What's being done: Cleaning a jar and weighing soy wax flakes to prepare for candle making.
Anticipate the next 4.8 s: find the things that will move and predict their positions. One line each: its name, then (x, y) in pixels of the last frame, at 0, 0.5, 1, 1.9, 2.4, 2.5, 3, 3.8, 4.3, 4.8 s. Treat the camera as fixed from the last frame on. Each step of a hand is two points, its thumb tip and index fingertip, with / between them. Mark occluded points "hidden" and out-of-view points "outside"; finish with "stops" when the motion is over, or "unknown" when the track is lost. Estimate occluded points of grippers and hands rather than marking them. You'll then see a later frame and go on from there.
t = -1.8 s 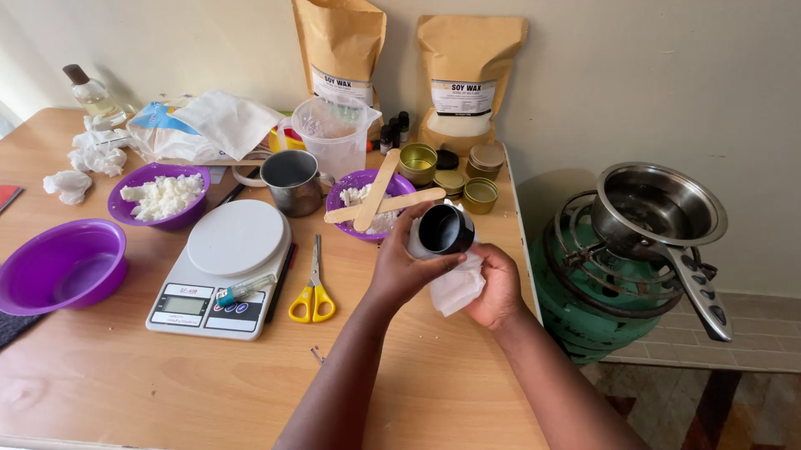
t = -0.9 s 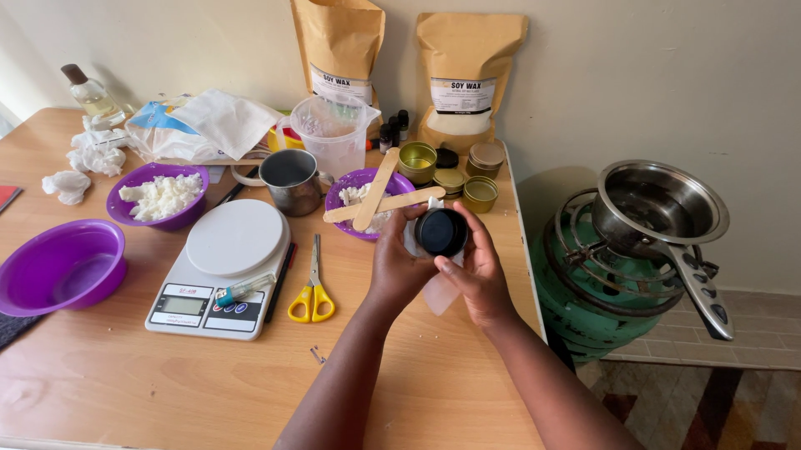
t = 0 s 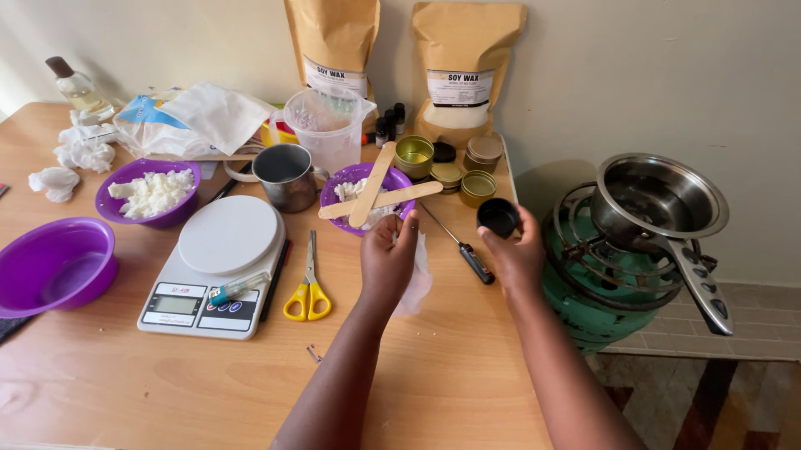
small black jar: (498, 217) (482, 215) stops
white wet wipe: (416, 278) (424, 265) (475, 230) (436, 268) (469, 251) (468, 231) (495, 256) (486, 238) (472, 228) (469, 275)
left hand: (412, 214)/(408, 243) (409, 211)/(409, 226) (414, 234)/(413, 209) (461, 240)/(443, 285) (453, 236)/(469, 225) (449, 231)/(464, 212) (508, 301)/(492, 282) (468, 246)/(485, 230) (525, 314)/(510, 219) (489, 294)/(498, 261)
right hand: (478, 229)/(513, 205) (495, 218)/(513, 204) (512, 220)/(516, 215) (442, 247)/(439, 272) (485, 227)/(466, 239) (493, 224)/(457, 224) (502, 225)/(487, 249) (508, 215)/(480, 215) (482, 222)/(465, 218) (474, 229)/(462, 236)

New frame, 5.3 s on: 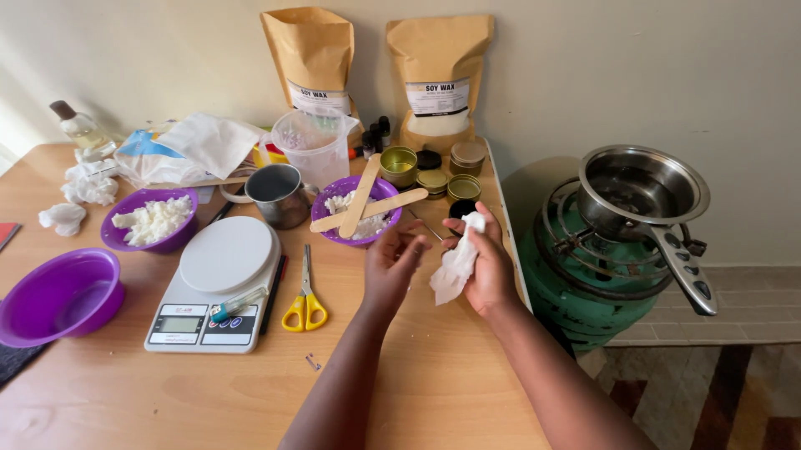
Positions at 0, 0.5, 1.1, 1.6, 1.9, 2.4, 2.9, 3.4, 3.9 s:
white wet wipe: (457, 262) (458, 320) (465, 378) (477, 369) (472, 369) (477, 400) (479, 379) (479, 375) (474, 384)
left hand: (426, 239)/(421, 222) (437, 296)/(427, 293) (442, 365)/(435, 329) (427, 385)/(408, 350) (428, 438)/(454, 403) outside (435, 383)/(413, 408) (510, 442)/(491, 368) (484, 431)/(453, 367)
right hand: (469, 229)/(476, 204) (453, 291)/(452, 249) (493, 332)/(498, 336) (528, 325)/(535, 305) (504, 427)/(498, 366) (535, 444)/(529, 441) (533, 370)/(524, 353) (525, 357)/(522, 345) (498, 428)/(483, 381)

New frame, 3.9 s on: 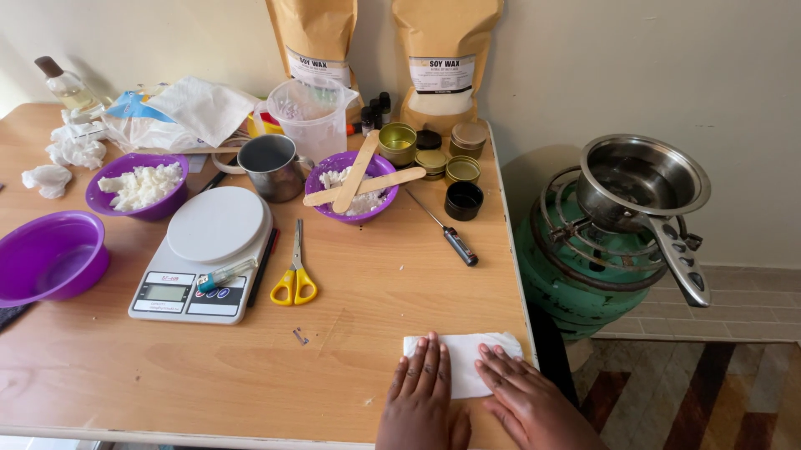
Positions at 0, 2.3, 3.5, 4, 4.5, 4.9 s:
white wet wipe: (464, 363) (308, 235) stops
empty purple bowl: (49, 256) (29, 253) (70, 245) stops
dark grey cloth: (10, 315) (10, 315) hidden hidden (546, 426) (557, 439)
left hand: (471, 409)/(444, 345) (39, 305)/(38, 318) unknown
right hand: (485, 407)/(473, 360) (399, 418)/(398, 414) (417, 431)/(404, 430) (439, 428)/(427, 404) outside/(567, 419) (600, 438)/(569, 419)

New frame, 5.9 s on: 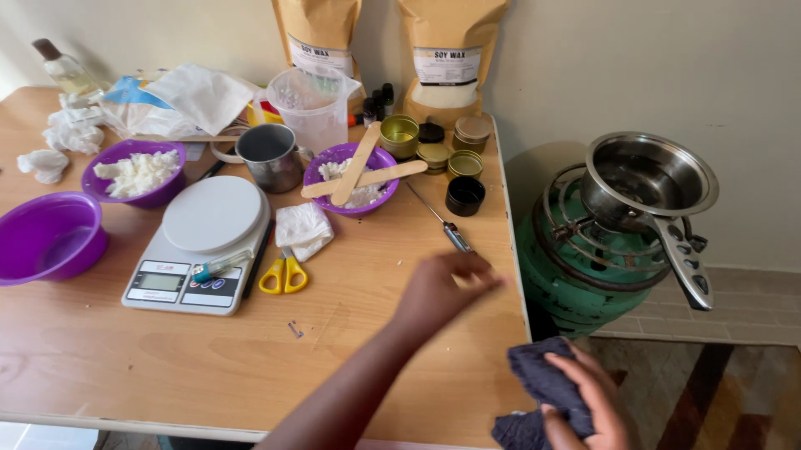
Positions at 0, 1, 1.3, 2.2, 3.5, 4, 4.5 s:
dark grey cloth: (546, 390) (505, 348) (483, 311) (436, 280) (460, 373) (464, 412) (306, 396)
black probe thermometer: (451, 230) (499, 267) (389, 311) (325, 306) (356, 289) (406, 264) (402, 269)
left hand: (499, 284)/(488, 274) (488, 264)/(503, 256) (377, 303)/(407, 293) (310, 308)/(311, 308) (357, 309)/(347, 297) (408, 324)/(426, 282) (439, 430)/(346, 352)
right hand: (548, 410)/(549, 356) (498, 351)/(497, 323) (476, 302)/(479, 279) (431, 269)/(416, 254) (449, 385)/(415, 372) outside/(451, 379) (350, 411)/(340, 355)

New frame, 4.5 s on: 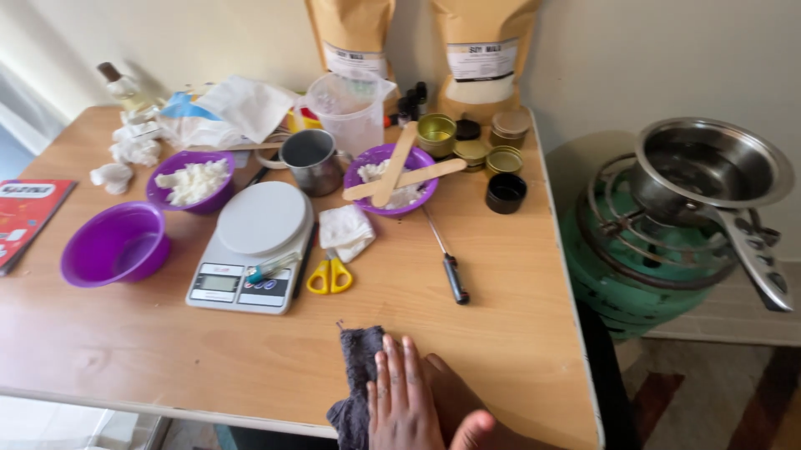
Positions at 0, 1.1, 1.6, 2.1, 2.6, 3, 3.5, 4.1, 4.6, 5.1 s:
dark grey cloth: (360, 387) (83, 312) (67, 289) (50, 265) stops
black probe thermometer: (449, 264) (449, 264) (449, 264) (449, 264) (449, 264) (449, 264) (449, 264) (449, 264) (466, 263) (469, 225)
white digital kitchen scale: (255, 245) (255, 245) (255, 245) (255, 245) (255, 245) (258, 254) (256, 338) (375, 353) (425, 340) (434, 333)
left hand: (495, 425)/(399, 346) (109, 325)/(98, 307) unknown

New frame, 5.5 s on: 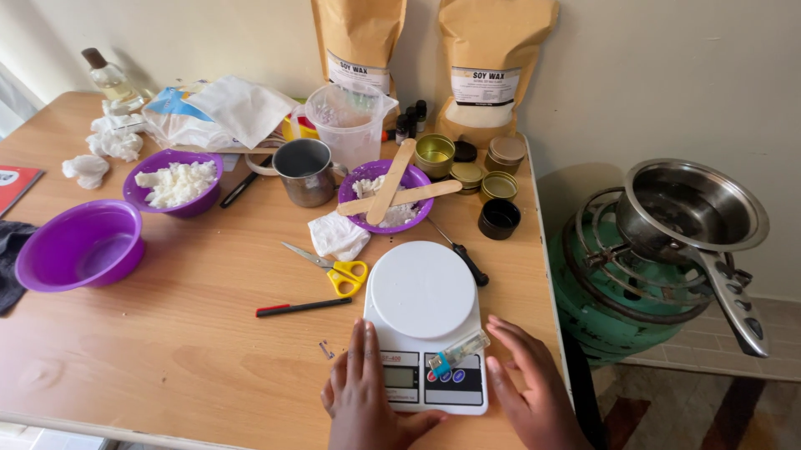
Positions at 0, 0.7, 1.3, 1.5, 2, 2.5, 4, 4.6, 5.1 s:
clear and teal lighter: (458, 354) (360, 363) (271, 285) (262, 285) stops
left hand: (449, 418)/(364, 326) (372, 365)/(353, 345) (274, 285)/(252, 268) (269, 286)/(259, 272) (357, 351)/(356, 317) (351, 359)/(359, 325) (358, 348)/(364, 324) (318, 322)/(322, 301) (294, 215)/(311, 221)
right hand: (491, 363)/(489, 328) (483, 385)/(472, 369) (448, 400)/(434, 378) (452, 403)/(434, 374) (491, 360)/(486, 332) (494, 361)/(485, 334) (493, 359)/(484, 332) (490, 348)/(483, 328) (488, 343)/(485, 328)

